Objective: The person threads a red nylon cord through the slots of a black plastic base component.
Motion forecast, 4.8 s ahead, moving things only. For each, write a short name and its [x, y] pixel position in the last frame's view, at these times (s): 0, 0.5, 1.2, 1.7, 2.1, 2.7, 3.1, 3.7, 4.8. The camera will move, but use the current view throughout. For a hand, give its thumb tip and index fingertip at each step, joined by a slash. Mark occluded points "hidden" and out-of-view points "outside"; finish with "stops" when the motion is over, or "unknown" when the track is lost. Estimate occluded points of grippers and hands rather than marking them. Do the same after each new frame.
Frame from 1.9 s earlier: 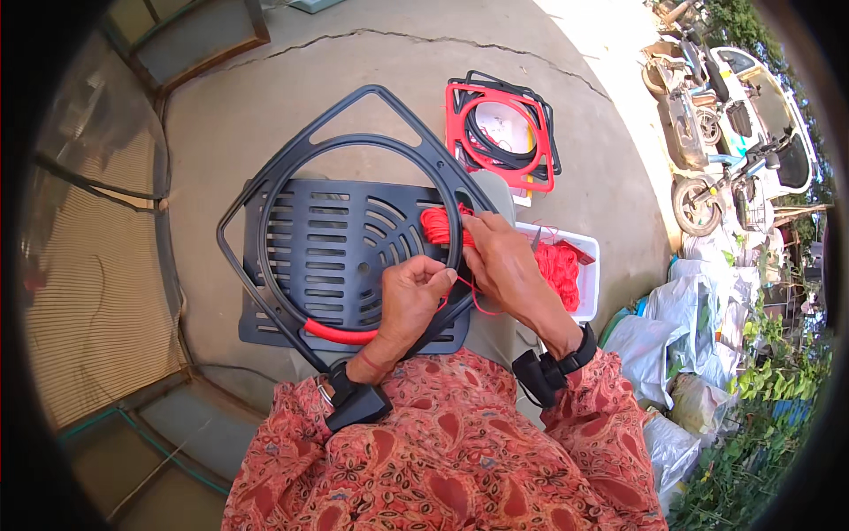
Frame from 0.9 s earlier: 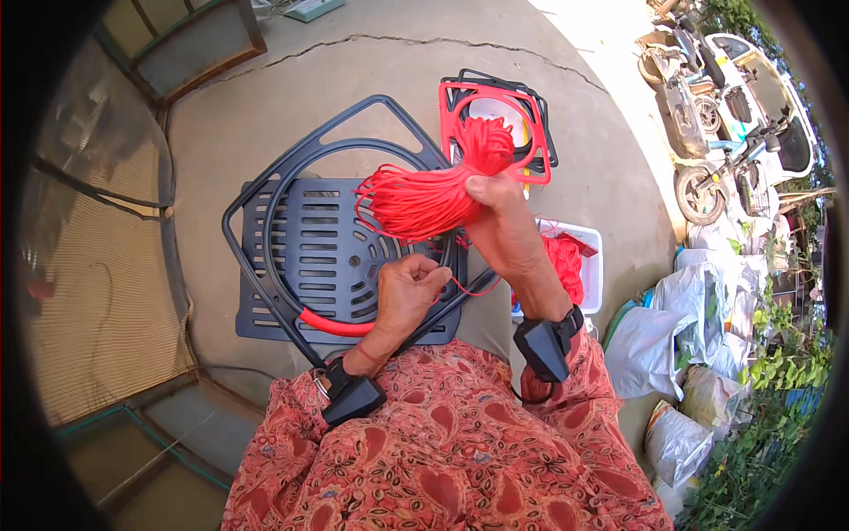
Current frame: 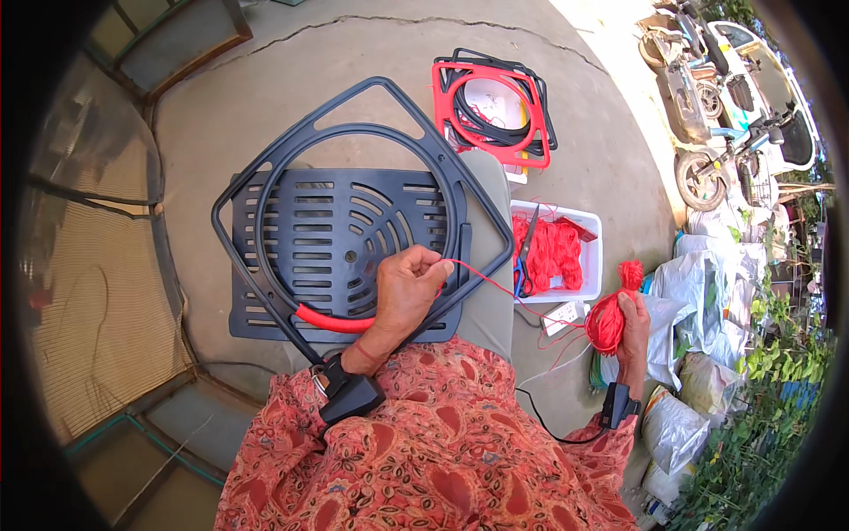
red nylon cord bundle: [612, 315] [442, 225] [407, 213] [577, 236] [631, 349] [616, 328] [493, 248] [447, 239] [571, 236]
black plastic frame with ring: [356, 223] [345, 218] [348, 224] [349, 227] [366, 219] [374, 219] [369, 217] [347, 218] [361, 222]
left hand: [448, 265]/[442, 266] [446, 263]/[435, 264] [449, 262]/[440, 264] [440, 259]/[433, 261] [450, 264]/[446, 264] [467, 263]/[468, 272] [470, 267]/[462, 277] [450, 259]/[441, 266] [455, 262]/[445, 272]
right hand: [624, 296]/[620, 292] [468, 239]/[473, 221] [429, 238]/[431, 200] [610, 198]/[581, 189] [646, 322]/[635, 324] [628, 300]/[621, 294] [503, 267]/[505, 243] [467, 242]/[450, 209] [624, 176]/[593, 202]

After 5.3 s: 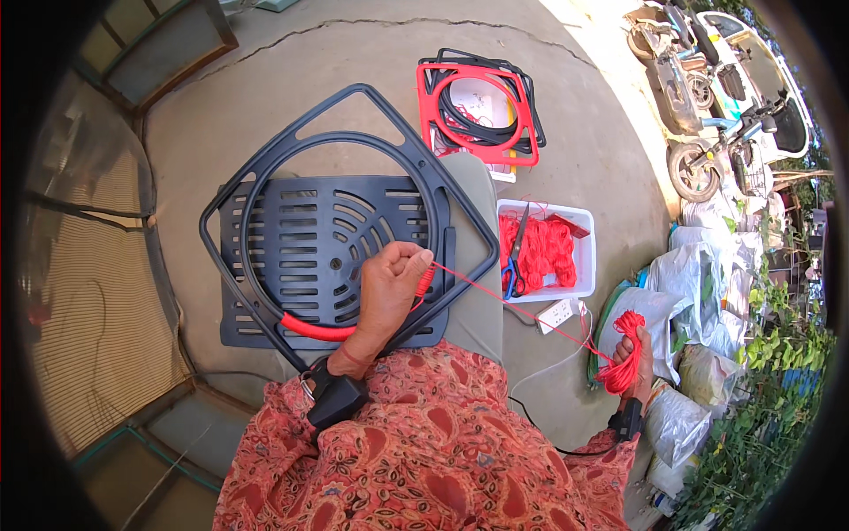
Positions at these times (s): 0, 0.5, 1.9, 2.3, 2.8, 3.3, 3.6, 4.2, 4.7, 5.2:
red nylon cord bundle: [622, 356] [535, 293] [413, 232] [437, 211] [634, 347] [580, 315] [517, 271] [450, 240] [441, 237] [431, 242]
right hand: [644, 324]/[634, 337] [545, 288]/[541, 266] [416, 243]/[424, 225] [459, 177]/[442, 173] [666, 312]/[656, 330] [598, 278]/[591, 283] [521, 255]/[516, 243] [453, 261]/[457, 229] [454, 258]/[453, 227] [458, 263]/[456, 216]

